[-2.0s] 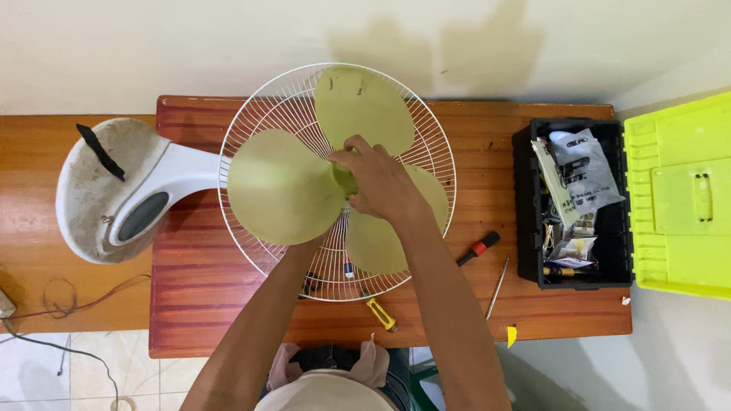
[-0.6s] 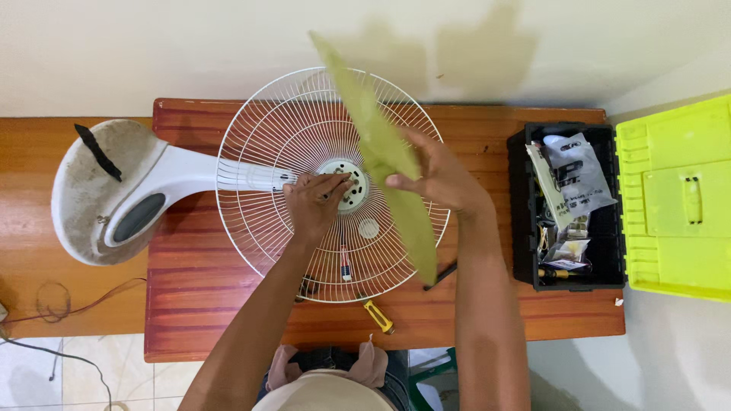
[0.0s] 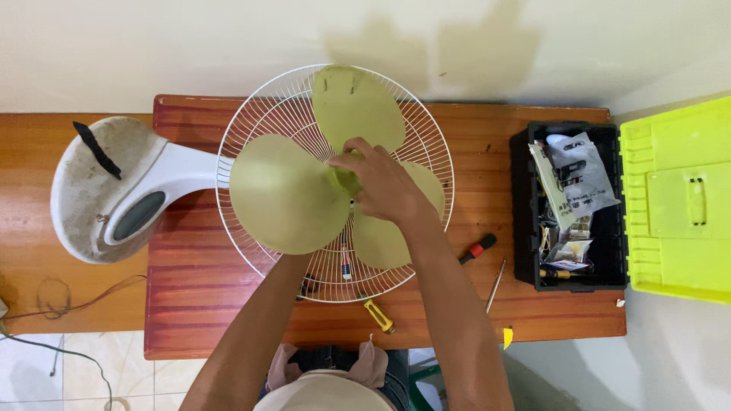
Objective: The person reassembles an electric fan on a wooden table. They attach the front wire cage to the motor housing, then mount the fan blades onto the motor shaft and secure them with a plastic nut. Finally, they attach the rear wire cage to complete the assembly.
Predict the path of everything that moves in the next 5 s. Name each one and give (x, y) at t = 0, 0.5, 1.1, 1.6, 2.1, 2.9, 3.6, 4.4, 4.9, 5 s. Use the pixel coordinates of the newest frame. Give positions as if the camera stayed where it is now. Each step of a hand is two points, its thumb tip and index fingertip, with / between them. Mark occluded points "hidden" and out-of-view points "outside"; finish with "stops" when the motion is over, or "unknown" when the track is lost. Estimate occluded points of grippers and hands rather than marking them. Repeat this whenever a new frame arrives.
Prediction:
green three-blade fan propeller: (345, 179) (349, 175) (353, 180) (354, 187) (355, 190) (348, 185) (341, 177) stops
left hand: (343, 191)/(337, 184) (339, 193)/(334, 185) (333, 195)/(328, 186) (337, 195)/(330, 185) (339, 197)/(333, 186) (334, 191)/(326, 177) (336, 204)/(326, 197) (320, 258)/(322, 241) (334, 202)/(332, 170) (332, 203)/(329, 174)
right hand: (360, 202)/(329, 163) (363, 199)/(331, 168) (365, 202)/(340, 162) (367, 200)/(342, 174) (369, 213)/(343, 182) (360, 196)/(339, 166) (347, 198)/(333, 161) (343, 199)/(338, 152) (341, 194)/(341, 167) (341, 183)/(338, 171)

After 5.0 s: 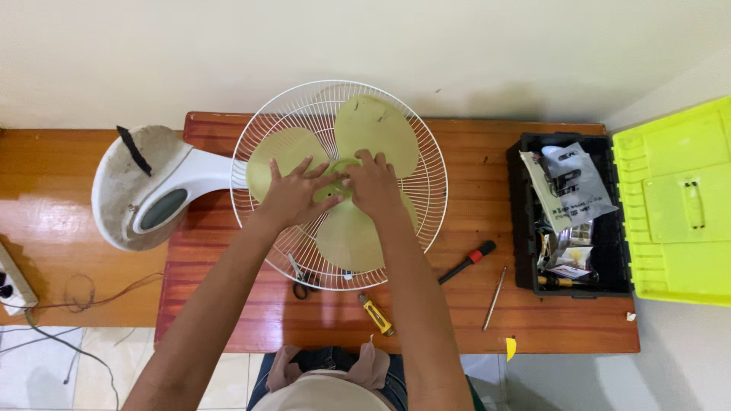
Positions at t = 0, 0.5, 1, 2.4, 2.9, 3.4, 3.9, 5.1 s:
white desk fan with wire cage: (218, 171) (218, 171) (218, 171) (251, 174) (224, 164) (216, 170) (211, 172) (220, 175)
green three-blade fan propeller: (345, 177) (347, 180) (352, 181) (350, 178) (353, 195) (351, 177) (349, 173) (351, 182)
left hand: (338, 202)/(336, 176) (330, 207)/(333, 183) (327, 190)/(325, 191) (245, 165)/(236, 134) (257, 169)/(248, 134) (239, 165)/(241, 139) (237, 169)/(237, 142) (281, 172)/(280, 153)
right hand: (347, 184)/(344, 173) (356, 180)/(352, 176) (357, 183)/(353, 176) (353, 191)/(345, 170) (342, 187)/(352, 164) (348, 192)/(365, 165) (357, 185)/(355, 162) (433, 248)/(443, 248)

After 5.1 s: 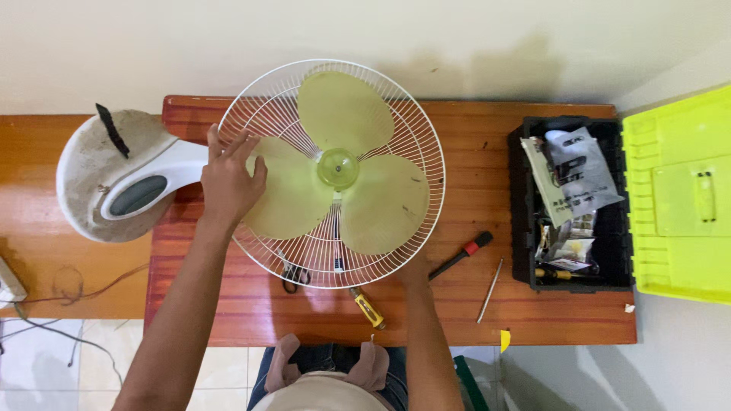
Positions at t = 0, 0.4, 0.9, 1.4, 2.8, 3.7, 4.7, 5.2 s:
green three-blade fan propeller: (338, 168) (341, 167) (326, 169) (324, 174) (323, 174) (325, 172) (321, 172) (331, 165)
white plastic blade nut: hidden (372, 161) (332, 168) (328, 172) (326, 173) (329, 165) (323, 166) (332, 166)
left hand: (262, 159)/(260, 139) (265, 163)/(262, 146) (337, 199)/(315, 151) (337, 197)/(319, 155) (337, 198)/(317, 154) (337, 190)/(316, 157) (336, 190)/(313, 156) (341, 185)/(311, 153)
right hand: (428, 233)/(438, 233) (383, 170)/(381, 154) (349, 177)/(335, 165) (342, 184)/(325, 161) (323, 179)/(319, 158) (327, 171)/(341, 159) (324, 168)/(326, 157) (466, 242)/(483, 240)

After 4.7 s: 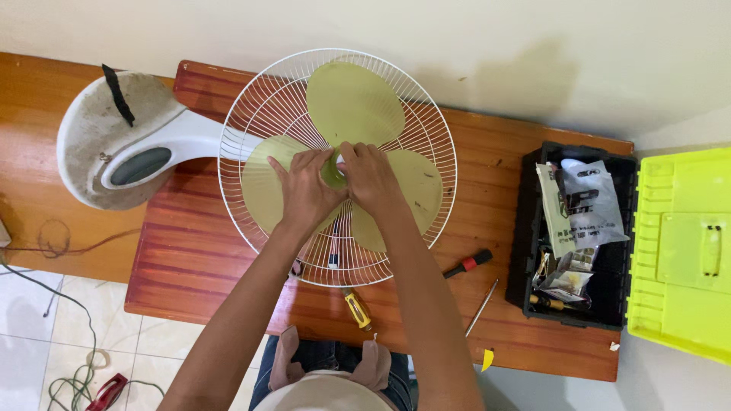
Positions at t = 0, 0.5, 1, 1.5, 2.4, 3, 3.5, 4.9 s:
green three-blade fan propeller: (337, 169) (348, 163) (351, 164) (350, 168) (346, 169) stops
black and red brush: (464, 266) (449, 277) (491, 233) (443, 212) (407, 179) (373, 92) (385, 97) (367, 192)
left hand: (349, 189)/(332, 151) (355, 185)/(330, 148) (357, 187)/(334, 143) (355, 190)/(345, 151) (353, 191)/(341, 156) (351, 195)/(342, 158) (351, 194)/(341, 157) (331, 194)/(304, 156)
right hand: (340, 166)/(344, 154) (469, 260)/(485, 261) (476, 247)/(486, 225) (426, 209)/(427, 198) (404, 180)/(399, 175) (372, 95)/(364, 92) (392, 95)/(382, 94) (358, 184)/(365, 181)

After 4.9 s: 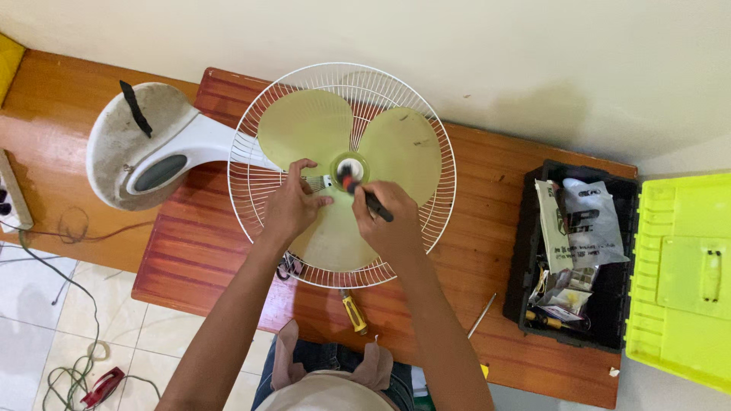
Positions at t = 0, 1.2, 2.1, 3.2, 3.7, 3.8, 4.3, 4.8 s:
green three-blade fan propeller: (348, 172) (346, 165) (336, 167) (330, 160) (329, 165) (334, 168) (338, 167) (350, 179)
black and red brush: (365, 198) (350, 232) (332, 171) (278, 120) (288, 150) (319, 134) (426, 140) (470, 253)
left hand: (333, 201)/(310, 163) (298, 174)/(311, 165) (301, 173)/(265, 145) (298, 180)/(250, 161) (297, 178)/(258, 155) (294, 179)/(250, 157) (294, 180)/(255, 162) (321, 187)/(317, 162)
right hand: (358, 191)/(365, 188) (358, 223)/(356, 223) (321, 164)/(332, 170) (290, 119)/(290, 117) (309, 139)/(306, 145) (321, 142)/(320, 149) (424, 136)/(420, 144) (481, 251)/(471, 249)

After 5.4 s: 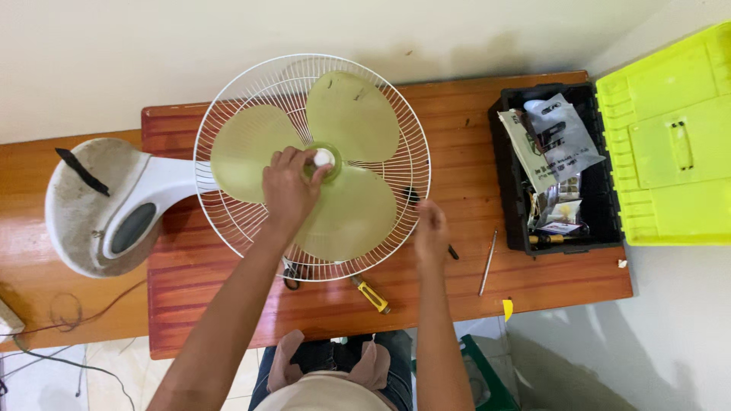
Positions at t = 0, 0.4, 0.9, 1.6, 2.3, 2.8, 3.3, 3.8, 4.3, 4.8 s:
white desk fan with wire cage: (183, 178) (184, 178) (207, 176) (263, 156) (279, 131) (255, 145) (261, 170) (278, 152) (249, 160) (243, 152)
green three-blade fan propeller: (323, 163) (321, 166) (327, 168) (320, 162) (187, 153) (148, 106) (166, 56) (214, 103) stops
white plastic blade nut: (323, 159) (323, 159) (329, 167) (319, 164) (193, 170) (158, 113) (172, 60) (222, 116) (217, 120) (219, 122)
left hand: (332, 170)/(316, 154) (311, 172)/(306, 152) (174, 164)/(177, 152) (218, 172)/(200, 144) (244, 144)/(242, 143) outside outside (41, 188)/(13, 180) (57, 200)/(17, 185) (55, 217)/(21, 193)
right hand: (425, 205)/(423, 202) (416, 209)/(417, 200) (406, 217)/(404, 209) (441, 194)/(440, 186) (348, 22)/outside outside (324, 113)/(321, 100) (322, 120)/(325, 109) (299, 187)/(287, 167) (286, 178)/(292, 166)

